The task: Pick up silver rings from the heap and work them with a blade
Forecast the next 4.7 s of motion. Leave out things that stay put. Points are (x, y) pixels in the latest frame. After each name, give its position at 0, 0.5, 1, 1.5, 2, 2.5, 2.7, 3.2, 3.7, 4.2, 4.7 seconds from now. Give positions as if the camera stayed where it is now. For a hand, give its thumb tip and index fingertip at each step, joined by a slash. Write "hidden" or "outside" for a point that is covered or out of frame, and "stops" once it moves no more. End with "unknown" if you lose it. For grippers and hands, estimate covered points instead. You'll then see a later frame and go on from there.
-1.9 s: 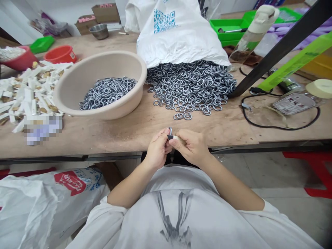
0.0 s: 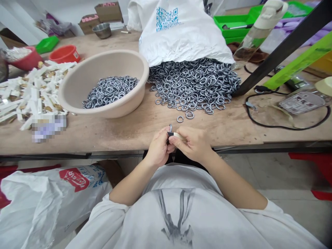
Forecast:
small blade with pale handle: (174, 134) (179, 118) (182, 122) (174, 136) (191, 113) (188, 120) (185, 123) (182, 130) (175, 134) (192, 116) (187, 125)
bunch of silver rings: (170, 133) (165, 135) (171, 146) (167, 142) (170, 140) (168, 138) (171, 139) (171, 141) (168, 141) (166, 140) (170, 141)
silver ring: (180, 119) (178, 127) (176, 136) (170, 131) hidden hidden hidden hidden hidden hidden hidden
silver ring: (190, 115) (190, 115) (190, 115) (190, 115) (184, 120) (178, 125) (175, 125) (173, 129) (172, 129) hidden hidden
silver ring: hidden hidden hidden hidden hidden (191, 116) (191, 116) (191, 116) (191, 116) (184, 121) (176, 125)
left hand: (175, 129)/(169, 137) (169, 130)/(170, 128) (177, 128)/(178, 143) (172, 126)/(168, 137) (174, 131)/(176, 131) (175, 124)/(171, 129) (175, 125)/(174, 127) (177, 126)/(173, 134) (174, 124)/(172, 135) (173, 127)/(172, 130) (171, 123)/(173, 130)
right hand: (169, 138)/(179, 144) (178, 121)/(179, 118) (176, 128)/(177, 134) (171, 140)/(178, 145) (187, 117)/(189, 115) (179, 121)/(176, 127) (176, 124)/(176, 130) (169, 133)/(175, 128) (171, 137)/(179, 142) (186, 117)/(189, 114) (174, 128)/(178, 131)

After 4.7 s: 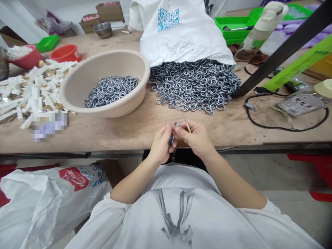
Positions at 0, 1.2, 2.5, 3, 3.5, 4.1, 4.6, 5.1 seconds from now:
small blade with pale handle: (187, 125) (177, 136) (181, 125) (172, 130) (183, 112) (176, 126) (174, 133) (183, 114)
bunch of silver rings: (171, 140) (169, 143) (167, 142) (165, 141) (159, 137) (167, 143) (166, 141) (170, 147)
left hand: (172, 122)/(173, 130) (177, 128)/(173, 137) (171, 123)/(170, 136) (170, 124)/(167, 134) (164, 124)/(165, 122) (172, 126)/(171, 136) (172, 125)/(169, 134) (175, 129)/(172, 141)
right hand: (174, 127)/(178, 131) (173, 135)/(182, 141) (171, 129)/(175, 131) (168, 130)/(177, 140) (178, 115)/(181, 119) (169, 129)/(171, 129) (171, 134)/(175, 137) (180, 117)/(183, 127)

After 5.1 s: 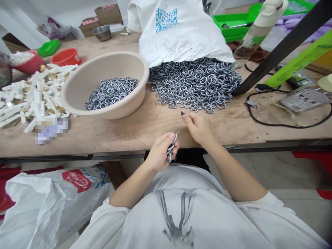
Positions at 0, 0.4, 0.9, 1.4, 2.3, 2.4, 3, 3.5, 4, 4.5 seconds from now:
small blade with pale handle: (184, 114) (174, 103) (181, 119) (174, 131) (178, 110) (186, 109) (182, 131) (183, 130) (173, 134) (174, 112)
bunch of silver rings: (171, 147) (157, 139) (166, 139) (164, 142) hidden hidden hidden hidden hidden hidden
bunch of silver rings: hidden hidden hidden hidden hidden (178, 114) (174, 128) (174, 130) (170, 129) (170, 136)
left hand: (176, 130)/(173, 141) (160, 124)/(163, 127) (175, 127)/(174, 133) (170, 126)/(166, 134) (120, 79)/(110, 85) (118, 84)/(109, 92) (173, 123)/(176, 130) (175, 128)/(174, 138) (171, 126)/(168, 136) (171, 132)/(170, 142)
right hand: (181, 117)/(184, 126) (173, 107)/(176, 106) (169, 124)/(177, 131) (171, 132)/(176, 136) (177, 114)/(179, 116) (177, 111)/(182, 118) (175, 132)/(176, 133) (174, 129)/(172, 130) (170, 137)/(179, 143) (172, 114)/(176, 119)

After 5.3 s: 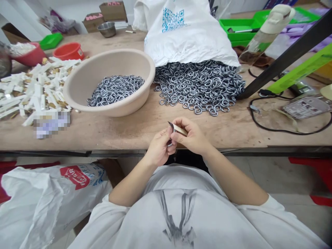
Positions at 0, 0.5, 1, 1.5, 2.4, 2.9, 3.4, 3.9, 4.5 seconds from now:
small blade with pale handle: (177, 129) (173, 134) (174, 100) (187, 107) (182, 125) (188, 121) (178, 139) (186, 113) (180, 120)
bunch of silver rings: (170, 142) (169, 136) (166, 136) (165, 135) (172, 135) (176, 137) (172, 136) (173, 142) (172, 137)
left hand: (176, 127)/(173, 138) (171, 125)/(169, 139) (170, 128)/(171, 127) (171, 122)/(169, 128) (179, 126)/(175, 133) (179, 128)/(176, 140) (175, 127)/(172, 138) (177, 131)/(173, 144) (175, 123)/(175, 134)
right hand: (168, 133)/(171, 129) (170, 137)/(178, 144) (169, 104)/(173, 94) (183, 110)/(185, 116) (178, 127)/(179, 127) (181, 124)/(183, 128) (174, 142)/(183, 147) (180, 115)/(184, 121) (176, 124)/(175, 132)

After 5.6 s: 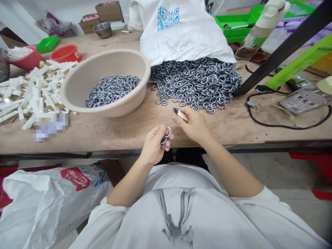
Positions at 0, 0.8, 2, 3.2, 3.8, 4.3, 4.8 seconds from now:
small blade with pale handle: (181, 114) (178, 121) (172, 127) (173, 133) (194, 109) (194, 110) (184, 122)
bunch of silver rings: (165, 136) (172, 130) (166, 136) (165, 139) (164, 140) (164, 139) (171, 137)
left hand: (168, 124)/(167, 134) (172, 124)/(174, 133) (171, 123)/(168, 137) (165, 123)/(167, 135) (170, 129)/(169, 142) (170, 123)/(167, 130) (174, 126)/(174, 137)
right hand: (173, 115)/(176, 115) (168, 123)/(171, 129) (173, 124)/(178, 133) (171, 135)/(178, 143) (188, 110)/(192, 114) (189, 111)/(191, 113) (173, 123)/(177, 130)

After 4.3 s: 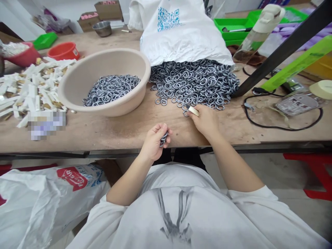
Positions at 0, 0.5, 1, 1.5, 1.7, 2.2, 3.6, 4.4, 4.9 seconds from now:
small blade with pale handle: (193, 111) (184, 123) (176, 133) (188, 113) (187, 111) (178, 121) (183, 107) (176, 132) (184, 111)
bunch of silver rings: (163, 139) (170, 137) (167, 140) (165, 141) (162, 138) (171, 130) hidden hidden hidden
silver ring: hidden hidden hidden hidden hidden hidden hidden (172, 125) (177, 136)
left hand: (170, 123)/(166, 130) (174, 126)/(173, 137) (174, 128)/(169, 139) (173, 132)/(175, 128) (169, 125)/(168, 128) (175, 125)/(173, 134) (119, 74)/(118, 75) (174, 121)/(169, 134) (177, 129)/(174, 143)
right hand: (188, 112)/(190, 114) (173, 123)/(177, 130) (172, 135)/(178, 144) (184, 116)/(186, 113) (183, 114)/(183, 117) (170, 121)/(173, 125) (184, 110)/(186, 111) (175, 135)/(180, 142) (182, 111)/(185, 123)

